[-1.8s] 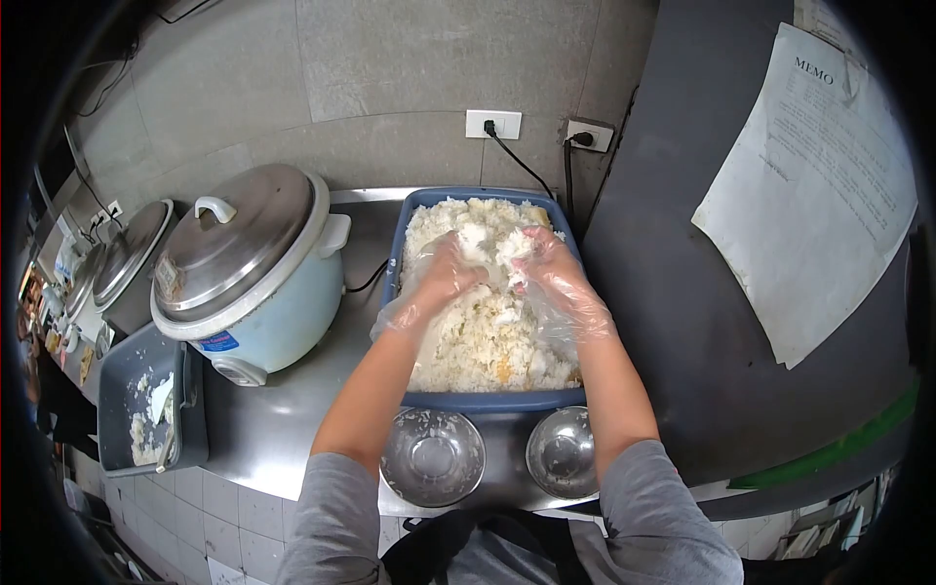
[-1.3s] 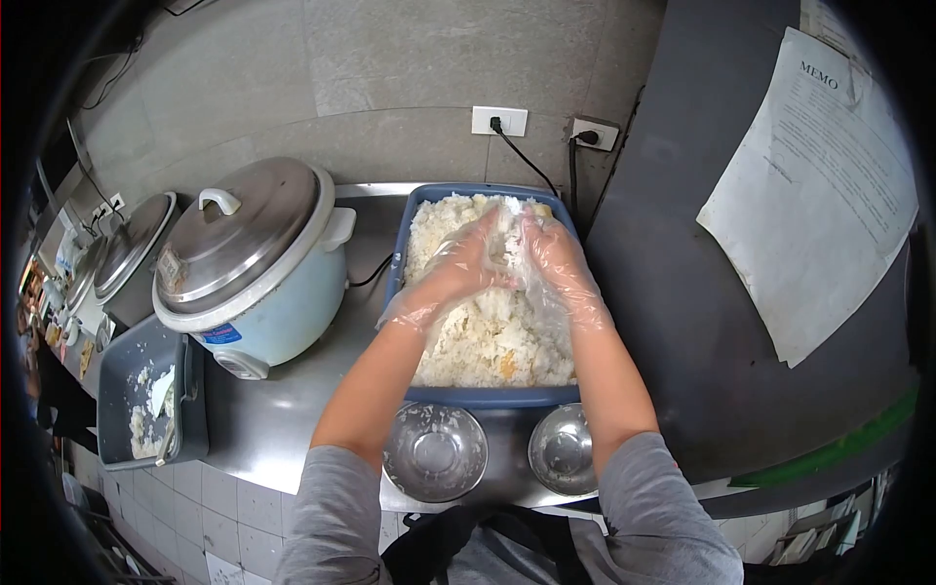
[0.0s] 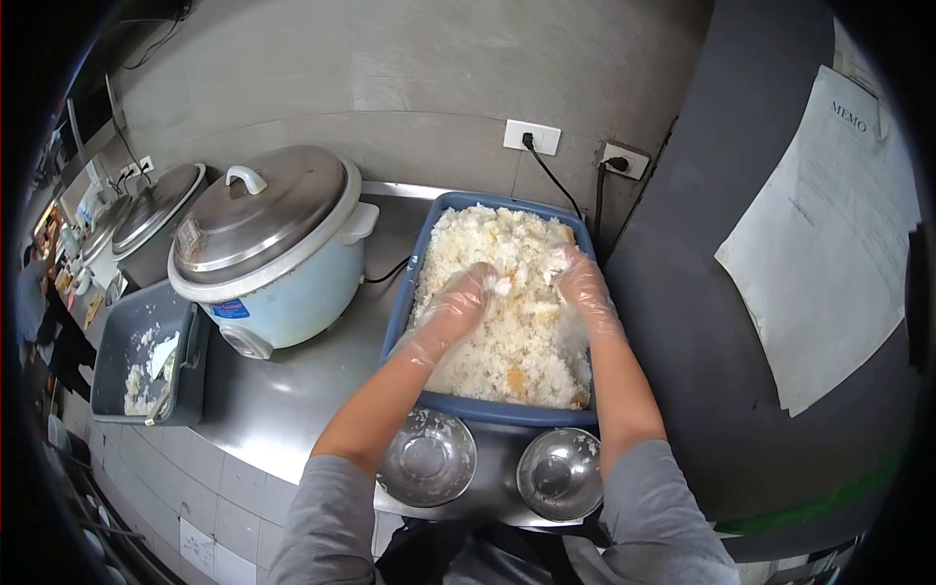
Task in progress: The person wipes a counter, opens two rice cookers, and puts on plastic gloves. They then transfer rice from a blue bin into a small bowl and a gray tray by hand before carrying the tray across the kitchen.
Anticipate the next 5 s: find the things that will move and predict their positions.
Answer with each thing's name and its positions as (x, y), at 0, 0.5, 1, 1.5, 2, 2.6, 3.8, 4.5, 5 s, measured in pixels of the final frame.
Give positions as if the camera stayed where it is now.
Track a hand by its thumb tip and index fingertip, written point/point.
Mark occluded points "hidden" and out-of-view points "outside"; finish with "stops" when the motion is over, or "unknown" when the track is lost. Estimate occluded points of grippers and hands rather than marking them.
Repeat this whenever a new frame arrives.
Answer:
gray plastic tray: (149, 357) (149, 357) (149, 357) (149, 357) (149, 357) (149, 357) (151, 374) (171, 379) (173, 378)
white rice paddle: (162, 354) (162, 354) (162, 354) (162, 354) (162, 354) (162, 354) (162, 354) (202, 241) (536, 307)
cream plastic serving fork: (159, 399) (159, 399) (159, 399) (159, 399) (159, 399) (146, 376) (518, 378) stops
left hand: (487, 293)/(491, 276) (533, 263)/(516, 241) (524, 260)/(505, 257) (470, 282)/(488, 221) (163, 401)/(143, 386) (126, 442)/(117, 440) (117, 429)/(115, 429) (110, 421)/(121, 421) (112, 416)/(124, 419)
right hand: (555, 274)/(558, 252) (554, 250)/(546, 244) (547, 243)/(557, 238) (564, 229)/(575, 221) (160, 310)/(159, 302) (153, 382)/(156, 375) (237, 280)/(249, 278) (198, 294)/(215, 281) (568, 319)/(576, 320)

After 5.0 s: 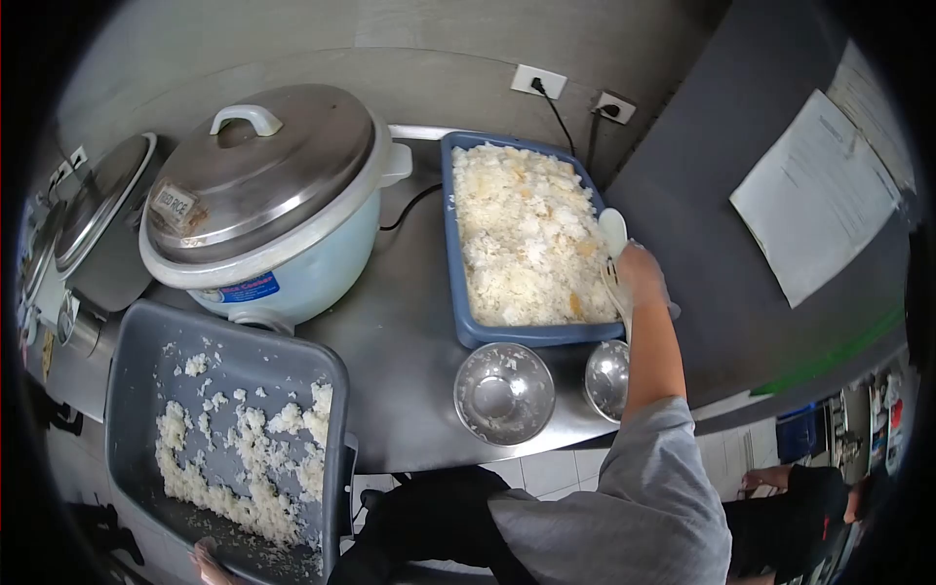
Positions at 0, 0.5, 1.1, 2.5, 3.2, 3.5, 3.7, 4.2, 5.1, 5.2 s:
gray plastic tray: (230, 439) (241, 436) (220, 460) (205, 492) (221, 492) (213, 483) (220, 465) (241, 456) stops
white rice paddle: (617, 246) (599, 239) (584, 253) stops
left hand: (195, 540)/(203, 531) (211, 551)/(200, 550) (210, 545)/(200, 533) (187, 572)/(174, 542) (193, 566)/(184, 547) (183, 569)/(179, 552) (168, 556)/(172, 548) (179, 552)/(171, 535) (185, 553)/(183, 546) (185, 554)/(184, 547)
right hand: (630, 251)/(628, 250) (606, 244)/(615, 240) (187, 377)/(192, 350) (236, 469)/(242, 445) (287, 578)/(273, 559) (241, 538)/(251, 554) (186, 460)/(182, 489) (429, 274)/(388, 287) (427, 415)/(414, 401) (425, 404)/(416, 395)

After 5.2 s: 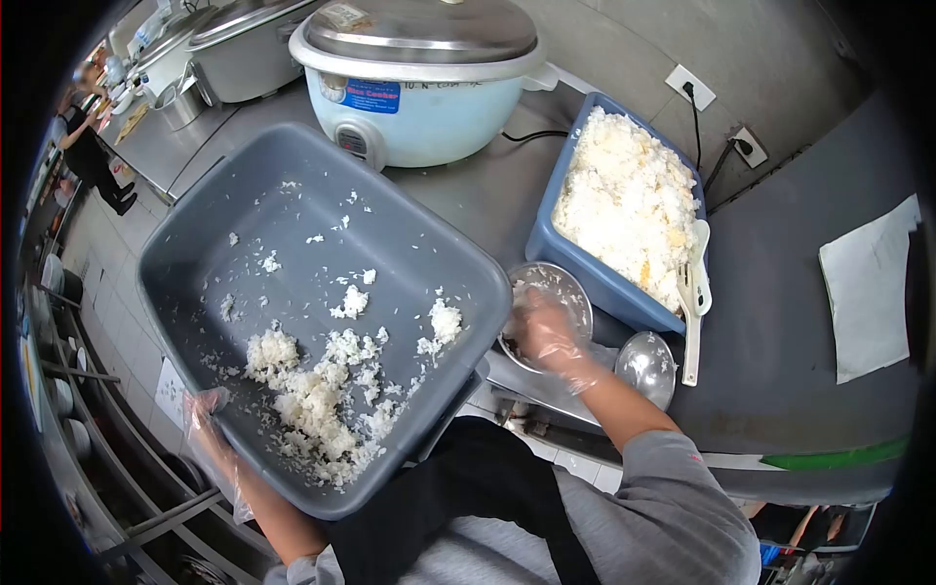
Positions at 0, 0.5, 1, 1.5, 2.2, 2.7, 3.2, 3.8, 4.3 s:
gray plastic tray: (322, 314) (318, 316) (281, 320) (249, 317) (268, 322) (307, 311) (310, 317) (310, 314) (294, 323)
left hand: (210, 397)/(210, 389) (203, 400)/(211, 391) (222, 392)/(213, 378) (205, 384)/(200, 361) (210, 385)/(203, 359) (200, 381)/(215, 380) (196, 385)/(208, 383) (192, 383)/(213, 385) (204, 385)/(203, 372)
right hand: (522, 327)/(516, 315) (544, 340)/(522, 284) (318, 423)/(280, 395) (250, 415)/(256, 376) (307, 404)/(307, 406) (574, 283)/(552, 264) (549, 304)/(559, 289) (554, 330)/(549, 313) (385, 350)/(393, 331)

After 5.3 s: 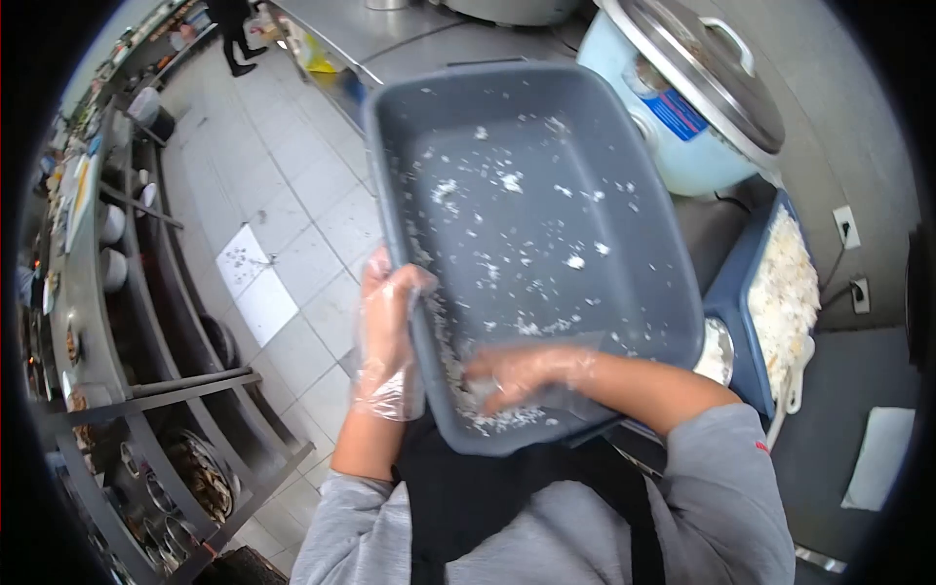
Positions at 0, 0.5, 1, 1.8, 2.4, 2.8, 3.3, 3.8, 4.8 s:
gray plastic tray: (529, 252) (515, 245) (563, 264) (559, 259) (538, 246) (524, 235) (501, 226) (503, 227) (561, 253)
left hand: (421, 274)/(419, 250) (420, 271)/(422, 251) (409, 279)/(424, 281) (411, 279)/(406, 260) (418, 283)/(415, 259) (412, 277)/(413, 246) (404, 268)/(405, 235) (401, 264)/(406, 233) (402, 276)/(411, 275)
right hand: (486, 410)/(470, 378) (542, 411)/(512, 403) (728, 379)/(731, 357) (738, 363)/(752, 343) (543, 194)/(537, 193) (474, 154)/(485, 140) (436, 211)/(425, 180) (511, 205)/(509, 193) (752, 388)/(757, 377)

